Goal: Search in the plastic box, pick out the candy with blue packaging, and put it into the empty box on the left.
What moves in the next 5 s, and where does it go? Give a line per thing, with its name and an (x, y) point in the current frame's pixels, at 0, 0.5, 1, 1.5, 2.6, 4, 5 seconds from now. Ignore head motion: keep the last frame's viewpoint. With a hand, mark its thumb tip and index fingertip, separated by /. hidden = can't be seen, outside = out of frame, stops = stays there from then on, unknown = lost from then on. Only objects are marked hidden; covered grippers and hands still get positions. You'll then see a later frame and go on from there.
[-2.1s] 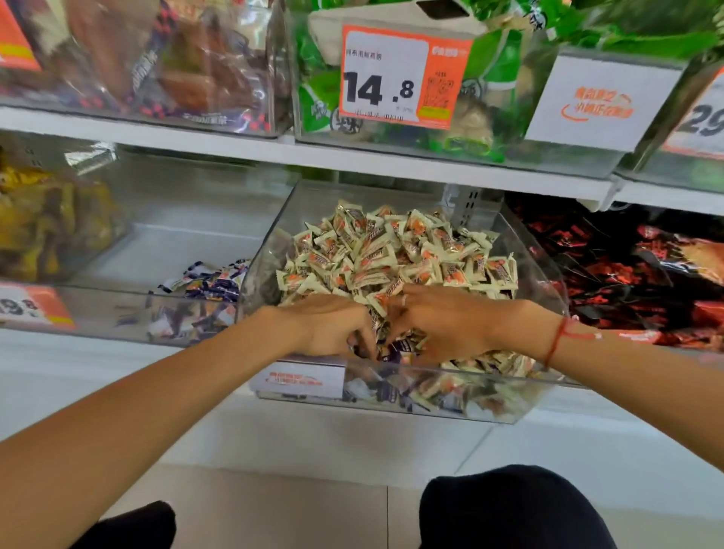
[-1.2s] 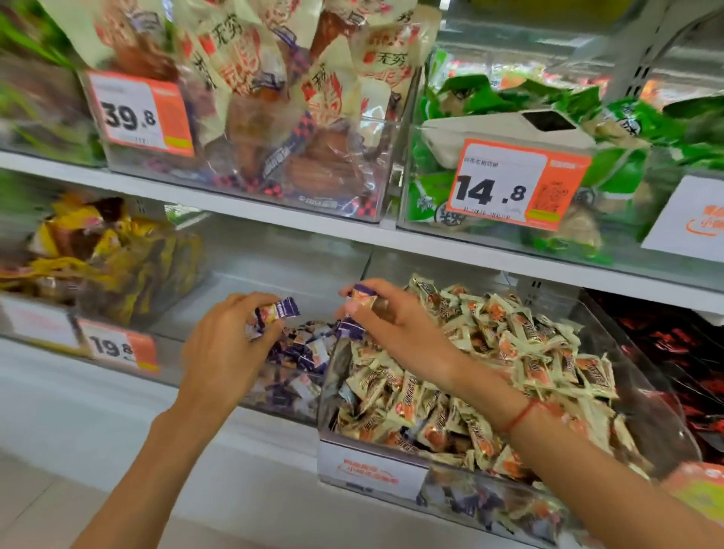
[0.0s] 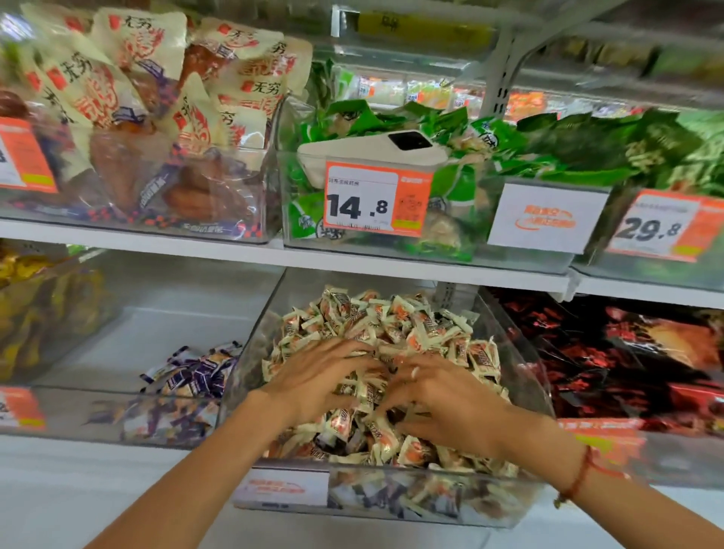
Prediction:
left hand: (366, 400)/(386, 354) (348, 394)/(369, 372) (351, 429)/(348, 412) (299, 381)/(293, 368) (193, 360)/(205, 333) (337, 395)/(343, 389) (351, 460)/(373, 432)
right hand: (389, 426)/(370, 411) (387, 416)/(372, 401) (395, 400)/(381, 391) (378, 459)/(355, 434) (285, 353)/(267, 346) (376, 357)/(361, 324) (381, 464)/(375, 433)

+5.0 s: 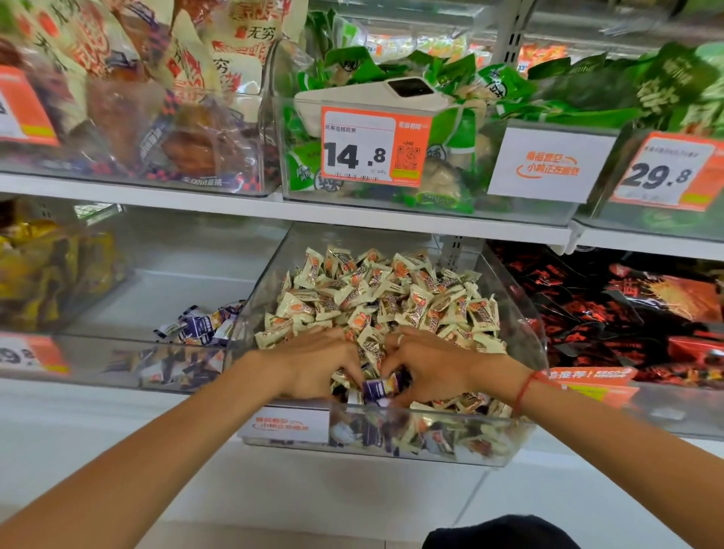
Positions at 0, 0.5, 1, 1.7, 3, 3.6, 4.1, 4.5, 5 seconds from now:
small bunch of blue wrapped candies: (380, 388) (353, 299) (220, 303) hidden hidden hidden hidden hidden hidden
blue wrapped candy: hidden hidden hidden hidden (371, 383) (319, 314) (164, 288) hidden hidden
left hand: (351, 405)/(373, 381) (272, 288)/(281, 288) (180, 315)/(182, 294) (366, 365)/(386, 345) (374, 393)/(381, 375) (322, 326)/(320, 299) (167, 295)/(160, 281) (194, 316)/(199, 294) (372, 339)/(393, 320)
right hand: (380, 409)/(375, 383) (340, 319)/(341, 293) (213, 303)/(214, 295) (413, 387)/(367, 383) (415, 372)/(394, 370) (390, 370)/(393, 362) (209, 283)/(217, 282) (222, 301)/(205, 292) (446, 361)/(424, 340)

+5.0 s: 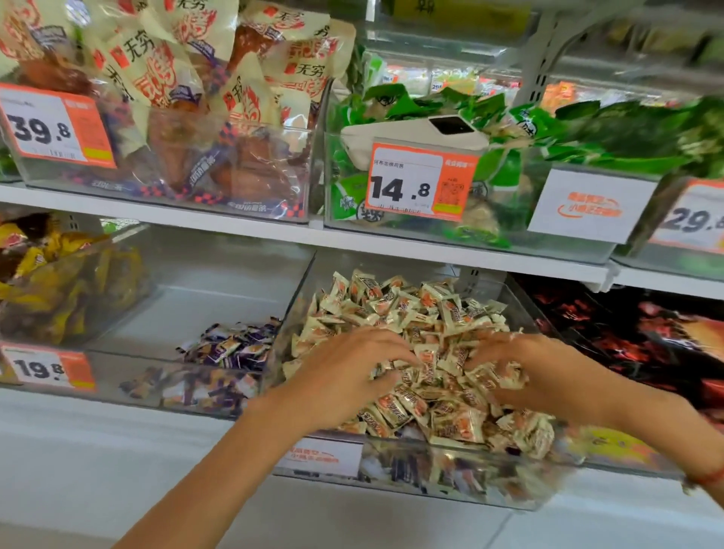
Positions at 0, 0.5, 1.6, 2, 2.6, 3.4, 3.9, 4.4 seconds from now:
blue wrapped candy: hidden hidden (394, 412) (394, 412) (391, 398) (383, 331) hidden hidden
left hand: (406, 371)/(426, 352) (389, 395)/(401, 369) (381, 385)/(381, 362) (369, 357)/(374, 341) (381, 339)/(382, 336) (307, 302)/(309, 284) (220, 332)/(219, 299) (348, 317)/(378, 297)
right hand: (479, 397)/(456, 374) (418, 405)/(397, 373) (432, 327)/(437, 313) (441, 401)/(434, 381) (390, 411)/(411, 407) (379, 349)/(373, 325) (271, 307)/(264, 289) (406, 380)/(391, 369)

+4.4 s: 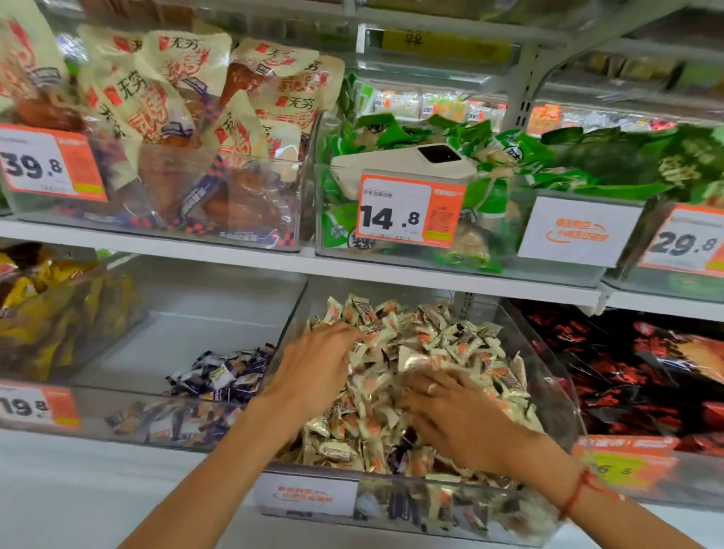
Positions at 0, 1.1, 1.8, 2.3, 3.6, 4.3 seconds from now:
blue wrapped candy: hidden hidden (347, 386) (334, 409) (339, 404) (340, 404)
left hand: (341, 344)/(372, 323) (368, 355)/(368, 354) (370, 391)/(373, 376) (351, 412)/(356, 394) (350, 415)/(351, 401) (350, 416)/(353, 400)
right hand: (401, 410)/(387, 396) (394, 372)/(388, 348) (455, 404)/(435, 409) (381, 437)/(383, 401) (385, 358)/(394, 337) (376, 374)/(373, 365)

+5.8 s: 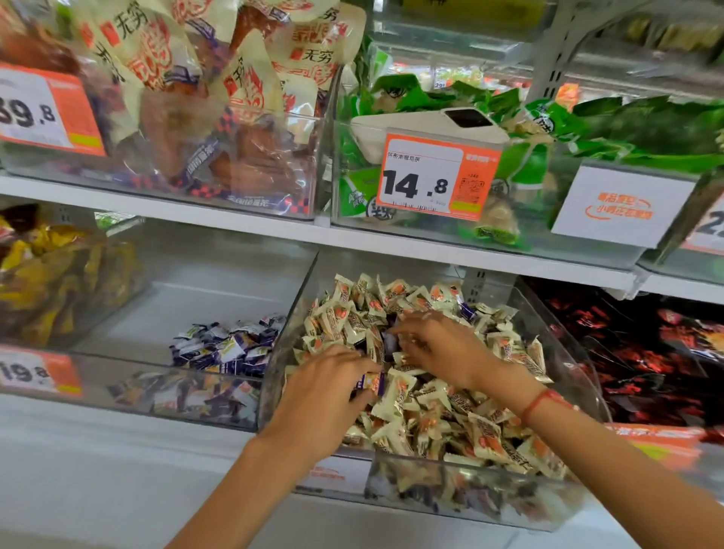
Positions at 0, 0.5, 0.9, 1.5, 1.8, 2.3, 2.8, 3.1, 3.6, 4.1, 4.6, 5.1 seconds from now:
blue wrapped candy: (371, 384) (368, 376) (372, 364) (177, 309) (207, 317) hidden hidden hidden hidden hidden hidden hidden
small bunch of blue wrapped candies: (393, 337) (402, 328) (427, 333) (239, 271) hidden hidden hidden hidden hidden hidden hidden hidden
blue wrapped candy: hidden hidden hidden hidden hidden hidden (287, 404) (291, 337) hidden hidden hidden hidden
left hand: (381, 377)/(393, 346) (379, 370)/(388, 336) (387, 366)/(389, 329) (189, 310)/(186, 286) (208, 318)/(209, 292) (268, 376)/(280, 327) (270, 370)/(281, 333) (302, 349)/(290, 320) (248, 329)/(247, 298) (277, 365)/(288, 325) (280, 368)/(288, 327) (280, 372)/(287, 331)
right hand: (399, 341)/(386, 327) (399, 336)/(395, 333) (421, 345)/(411, 335) (222, 285)/(224, 271) (238, 310)/(221, 290) (292, 430)/(266, 417) (284, 420)/(282, 418) (305, 355)/(279, 356) (312, 434)/(292, 427) (413, 356)/(398, 351) (349, 450)/(290, 428) (360, 421)/(340, 406)

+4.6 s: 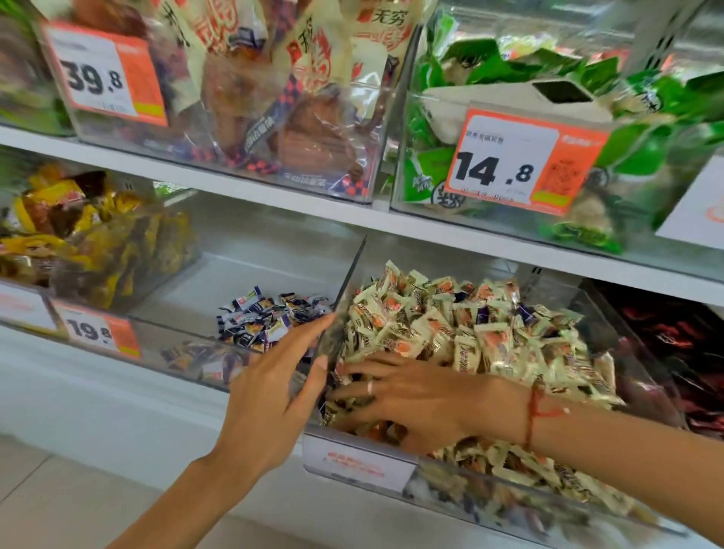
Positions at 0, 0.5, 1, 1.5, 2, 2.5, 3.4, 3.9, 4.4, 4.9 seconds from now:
blue wrapped candy: hidden hidden hidden hidden hidden hidden (423, 382) (354, 325) (269, 286) hidden
small bunch of blue wrapped candies: hidden hidden hidden hidden hidden (470, 380) (529, 345) (426, 376) (329, 300) hidden
left hand: (326, 356)/(336, 314) (327, 360)/(335, 318) (331, 362)/(342, 315) (449, 326)/(469, 311) (453, 376)/(463, 352) (437, 335)/(432, 312) (440, 386)/(434, 360) (369, 346)/(365, 309) (265, 290)/(270, 265) (326, 291)/(330, 256)
right hand: (387, 444)/(329, 414) (401, 416)/(381, 398) (501, 334)/(474, 326) (504, 350)/(492, 304) (524, 324)/(515, 301) (448, 395)/(436, 374) (517, 342)/(529, 339) (422, 387)/(406, 352) (302, 307)/(314, 304) (382, 364)/(368, 348)

